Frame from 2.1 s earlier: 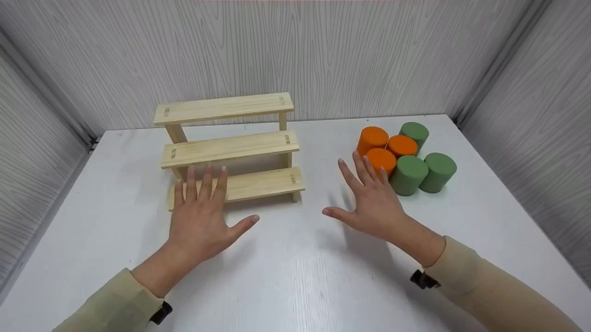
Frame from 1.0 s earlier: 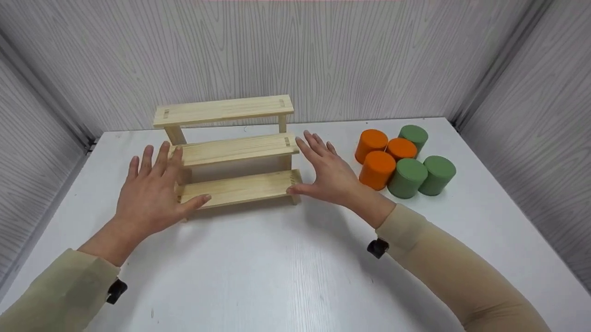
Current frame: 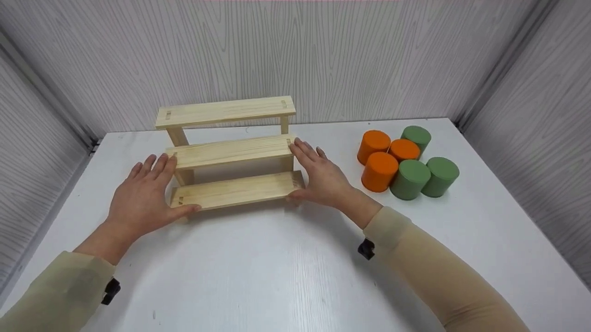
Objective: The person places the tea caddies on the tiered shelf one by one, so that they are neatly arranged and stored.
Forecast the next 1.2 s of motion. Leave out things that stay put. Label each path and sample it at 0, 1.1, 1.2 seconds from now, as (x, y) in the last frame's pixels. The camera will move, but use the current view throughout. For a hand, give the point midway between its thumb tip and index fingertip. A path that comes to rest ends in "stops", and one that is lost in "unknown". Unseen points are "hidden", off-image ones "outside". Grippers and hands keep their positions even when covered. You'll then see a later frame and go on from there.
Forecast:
wooden three-tier shelf: (233, 153) (246, 157) (250, 158)
left hand: (183, 179) (196, 183) (200, 185)
right hand: (286, 167) (300, 174) (303, 176)

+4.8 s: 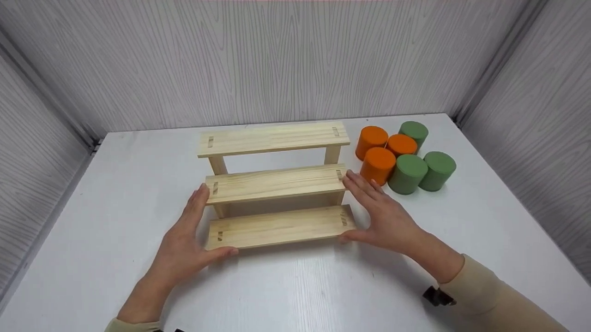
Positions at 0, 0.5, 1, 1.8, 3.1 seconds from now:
right hand: (339, 204) (398, 161) (437, 145) (436, 155) (448, 157)

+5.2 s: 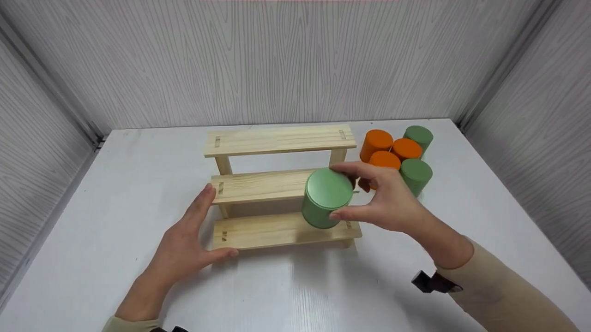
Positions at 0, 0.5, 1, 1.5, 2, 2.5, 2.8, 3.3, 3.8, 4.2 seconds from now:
green tea caddy: (326, 197) (292, 212) (273, 221) (261, 223) (253, 225) stops
right hand: (326, 189) (291, 204) (271, 213) (259, 215) (251, 217) (251, 216) (250, 215) (250, 213) (250, 214) (261, 211)

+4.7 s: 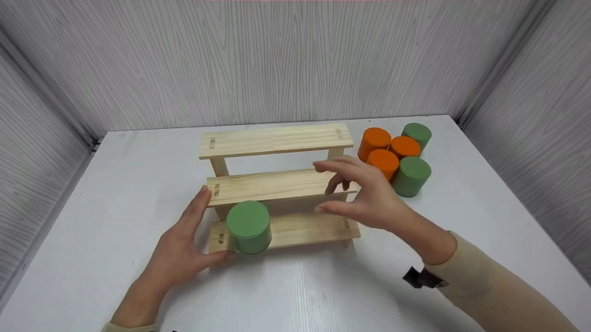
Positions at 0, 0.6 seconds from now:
right hand: (311, 184) (393, 138)

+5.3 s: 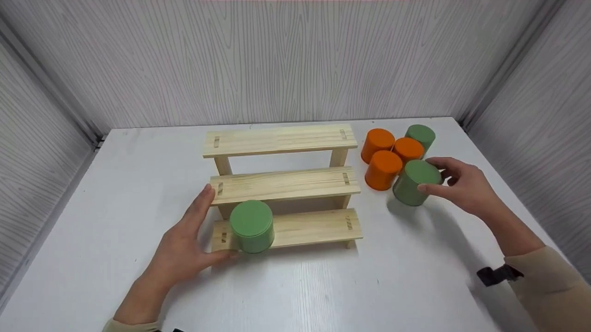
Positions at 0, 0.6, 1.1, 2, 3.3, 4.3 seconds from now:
green tea caddy: (416, 183) (407, 181) (385, 191) (350, 204) (328, 216) (325, 220)
right hand: (417, 171) (409, 169) (386, 180) (350, 194) (327, 207) (324, 211)

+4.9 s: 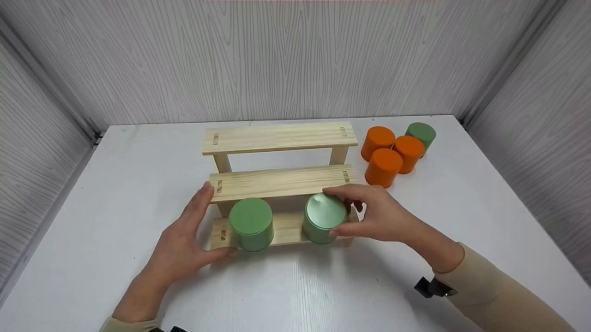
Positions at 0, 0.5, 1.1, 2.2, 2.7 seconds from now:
right hand: (323, 209) (324, 208) (357, 184) (429, 121) (432, 119)

